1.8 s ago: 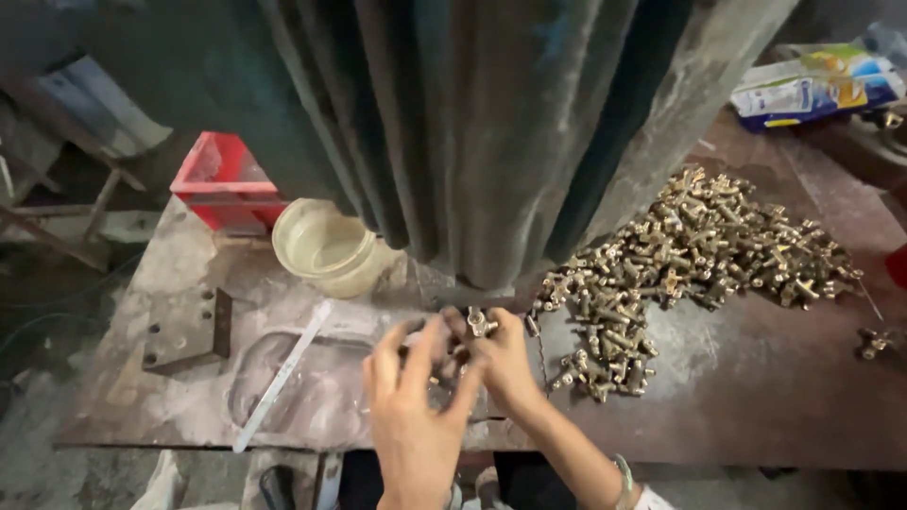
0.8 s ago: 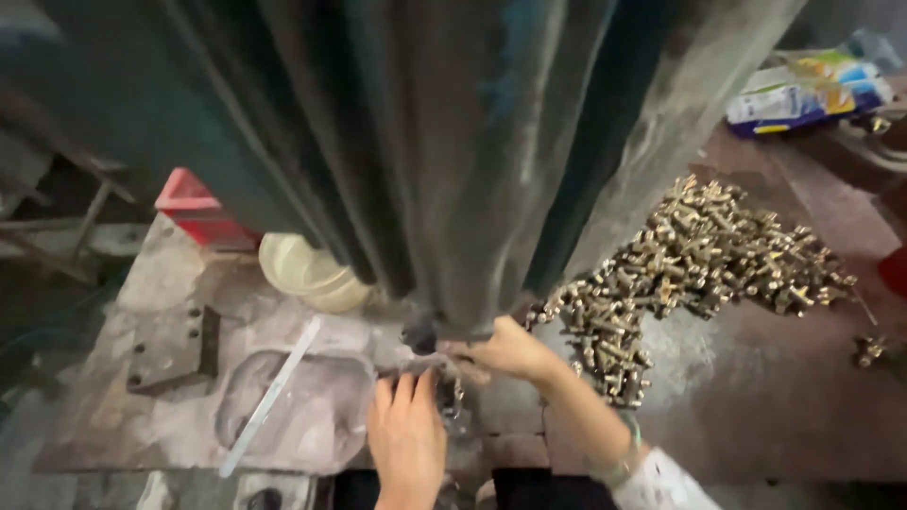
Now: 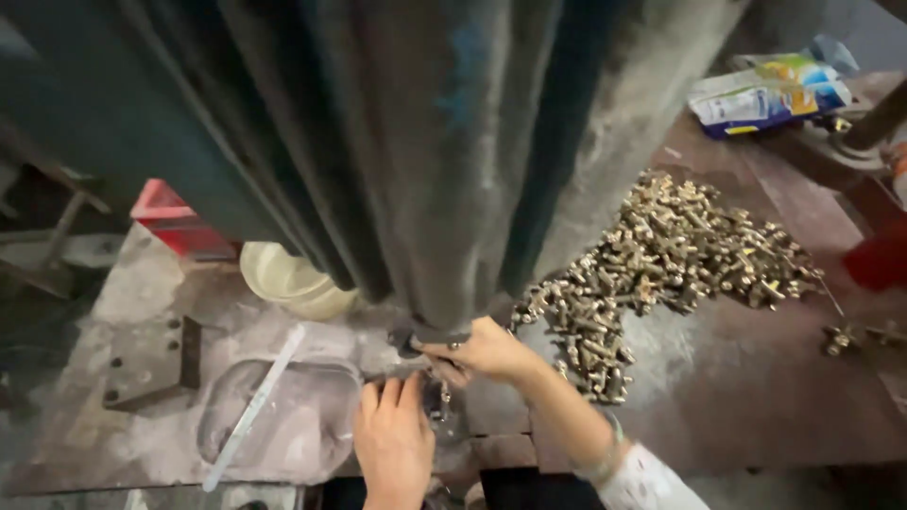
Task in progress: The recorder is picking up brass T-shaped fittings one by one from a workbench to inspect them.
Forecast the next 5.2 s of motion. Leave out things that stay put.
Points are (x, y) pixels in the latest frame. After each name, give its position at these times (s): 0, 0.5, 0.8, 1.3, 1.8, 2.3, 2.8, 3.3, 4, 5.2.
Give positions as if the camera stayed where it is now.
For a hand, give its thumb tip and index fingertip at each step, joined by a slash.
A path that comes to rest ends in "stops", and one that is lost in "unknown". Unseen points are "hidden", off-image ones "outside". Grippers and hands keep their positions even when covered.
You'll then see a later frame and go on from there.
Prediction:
dark cloth pad: (404, 343) (410, 331) (414, 323) (417, 327) (423, 308) (426, 306) (428, 312) (459, 385) (494, 467) (517, 422)
brass T-shaped fitting: hidden hidden hidden (456, 329) (453, 332) (459, 333) (457, 328) (458, 347) (460, 475) (470, 448)
yellowish brass T-shaped fitting: hidden (409, 397) (409, 418) (408, 412) (411, 414) (414, 402) (418, 387) (399, 374) (402, 400) (402, 400)
left hand: (417, 410)/(416, 373) (416, 410)/(398, 386) (413, 430)/(395, 399) (406, 422)/(382, 390) (410, 427)/(387, 395) (420, 374)/(413, 343) (406, 402)/(380, 371) (390, 398)/(373, 375) (472, 481)/(458, 459) (457, 475)/(445, 455)
right hand: (426, 341)/(431, 344) (434, 319)/(431, 338) (419, 314)/(433, 346) (411, 348)/(443, 370) (420, 315)/(425, 343) (417, 318)/(421, 335) (424, 318)/(432, 363) (424, 344)/(442, 321) (485, 502)/(481, 457) (502, 442)/(498, 422)

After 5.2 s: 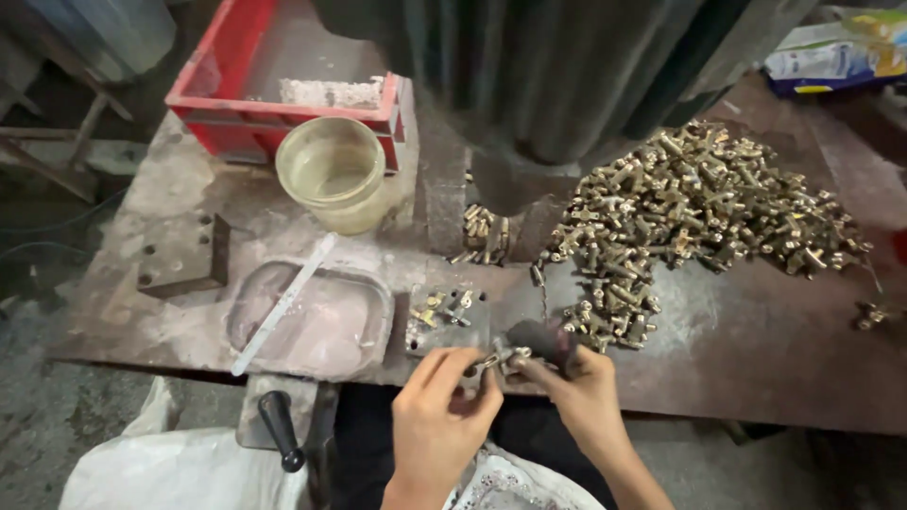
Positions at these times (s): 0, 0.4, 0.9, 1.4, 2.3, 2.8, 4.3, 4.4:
dark cloth pad: (546, 344) (590, 350) (582, 357) (535, 426) (474, 300) (510, 266) (528, 245) (517, 248)
brass T-shaped fitting: (500, 358) (538, 376) (535, 384) (414, 448) hidden hidden hidden hidden
brass T-shaped fitting: (458, 310) (458, 310) (458, 310) (458, 310) (482, 274) (495, 256) (514, 236) (500, 250)
brass T-shaped fitting: hidden hidden hidden hidden hidden hidden (572, 343) (533, 403)
left hand: (490, 376)/(480, 355) (506, 405)/(496, 373) (512, 398)/(510, 377) (423, 459)/(434, 443) (467, 440)/(462, 408) (497, 274)/(483, 252) (558, 377)/(547, 360) (536, 408)/(528, 388)
right hand: (529, 362)/(526, 343) (563, 375)/(557, 356) (555, 394)/(552, 360) (532, 449)/(520, 422) (493, 324)/(482, 303) (497, 284)/(485, 270) (505, 263)/(498, 250) (505, 268)/(494, 257)

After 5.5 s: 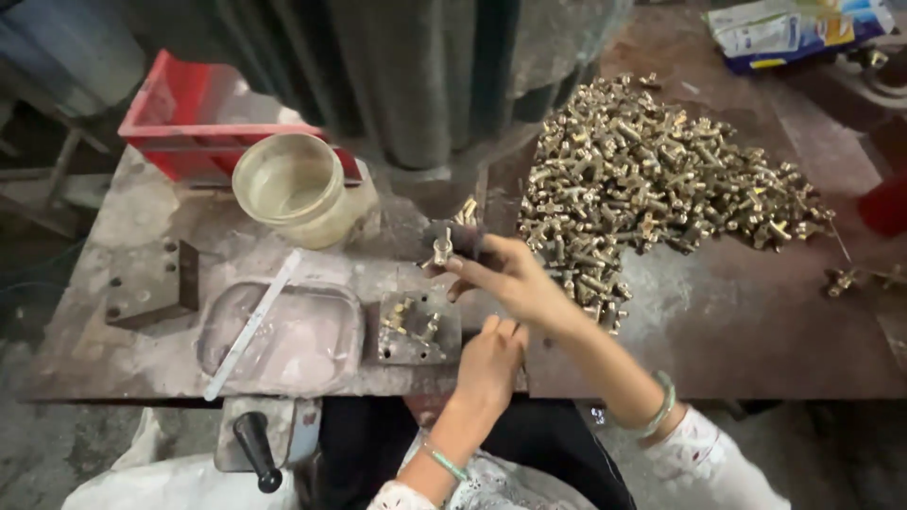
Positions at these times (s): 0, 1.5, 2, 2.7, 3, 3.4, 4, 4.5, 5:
dark cloth pad: (459, 242) (484, 235) (493, 286) (471, 271) (465, 293) (462, 252) (418, 243) (425, 236) (421, 220)
brass T-shaped fitting: (441, 251) (440, 268) (438, 302) (438, 279) (435, 290) (446, 256) (443, 247) (447, 261) (447, 252)
left hand: (514, 350)/(517, 344) (402, 372)/(395, 365) (417, 360)/(409, 351) (417, 326)/(403, 301) (440, 300)/(427, 278) (447, 272)/(430, 247) (448, 348)/(440, 320) (417, 348)/(400, 303) (410, 354)/(408, 305)
right hand: (452, 266)/(438, 256) (458, 257)/(464, 242) (478, 306)/(480, 280) (454, 289)/(448, 279) (459, 317)/(450, 290) (456, 279)/(447, 260) (398, 243)/(418, 273) (405, 238)/(408, 254) (415, 231)/(420, 260)

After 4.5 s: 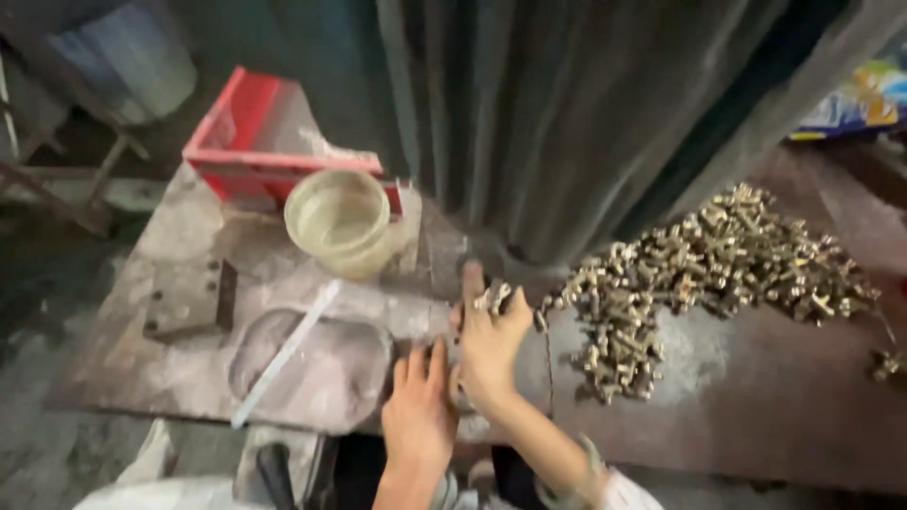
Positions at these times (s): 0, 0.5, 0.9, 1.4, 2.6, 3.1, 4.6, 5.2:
dark cloth pad: (472, 269) (470, 254) (464, 274) (465, 281) (470, 284) (490, 287) (477, 355) (479, 281)
yellowish brass T-shaped fitting: hidden hidden hidden hidden (431, 361) (464, 323) (447, 336) (447, 336)
brass T-shaped fitting: (470, 364) (470, 364) (470, 364) (470, 364) (470, 364) (470, 364) hidden (501, 298)
left hand: (449, 378)/(436, 331) (441, 383)/(442, 333) (442, 373)/(444, 329) (441, 366)/(444, 329) (431, 370)/(419, 344) (460, 323)/(440, 281) (361, 301)/(359, 281) (493, 352)/(465, 304)
right hand: (452, 269)/(453, 286) (464, 264)/(465, 293) (464, 269)/(471, 306) (460, 276)/(461, 302) (449, 293)/(460, 306) (464, 294)/(470, 302) (499, 394)/(481, 374) (471, 280)/(465, 285)

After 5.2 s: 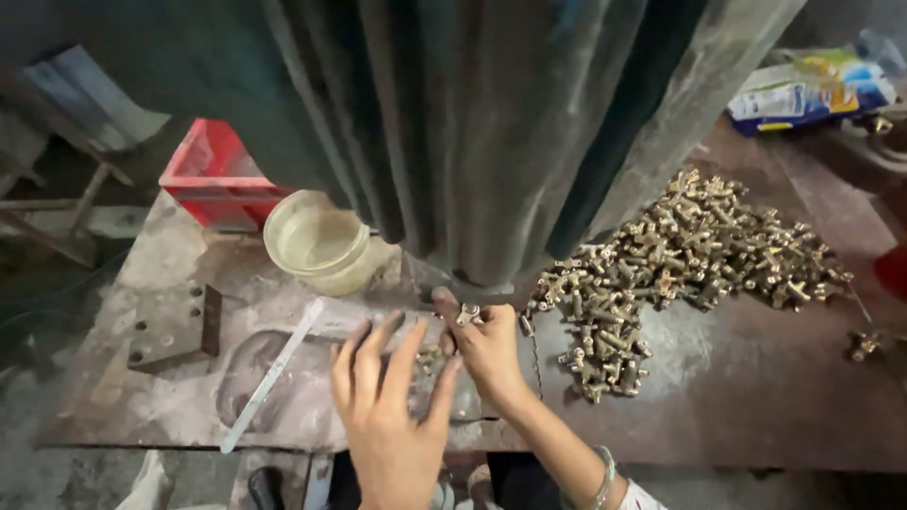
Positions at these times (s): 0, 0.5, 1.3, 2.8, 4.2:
dark cloth pad: (448, 300) (442, 307) (431, 320) (450, 294) (442, 294)
brass T-shaped fitting: hidden hidden (474, 380) (442, 384) (442, 384)
left hand: (459, 373)/(426, 328) (555, 381)/(555, 351) (474, 415)/(487, 385) (338, 415)/(345, 404) (415, 383)/(412, 365)
right hand: (440, 300)/(435, 306) (438, 319)/(429, 311) (436, 332)/(442, 338) (434, 293)/(440, 314) (430, 294)/(439, 322)

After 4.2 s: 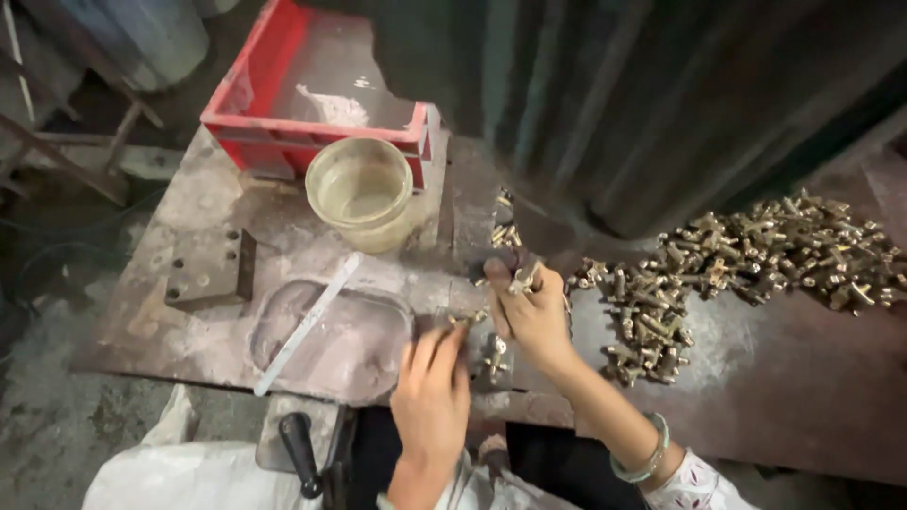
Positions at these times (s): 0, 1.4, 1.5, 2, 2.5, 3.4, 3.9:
dark cloth pad: (503, 266) (493, 312) (508, 280) (497, 358) (533, 315) (551, 284) (541, 272)
brass T-shaped fitting: (523, 280) (519, 317) (527, 299) hidden hidden hidden hidden
brass T-shaped fitting: (495, 360) (495, 360) (495, 360) (504, 335) (514, 310) (532, 277) (525, 288)
left hand: (463, 354)/(462, 336) (472, 321)/(479, 297) (468, 347)/(465, 329) (367, 293)/(342, 262) (523, 322)/(512, 298) (638, 363)/(633, 349) (544, 422)/(552, 395)
right hand: (491, 264)/(497, 295) (494, 322)/(497, 321) (513, 309)/(513, 308) (534, 400)/(520, 388) (517, 333)/(514, 311) (532, 300)/(522, 291) (537, 292)/(517, 291)

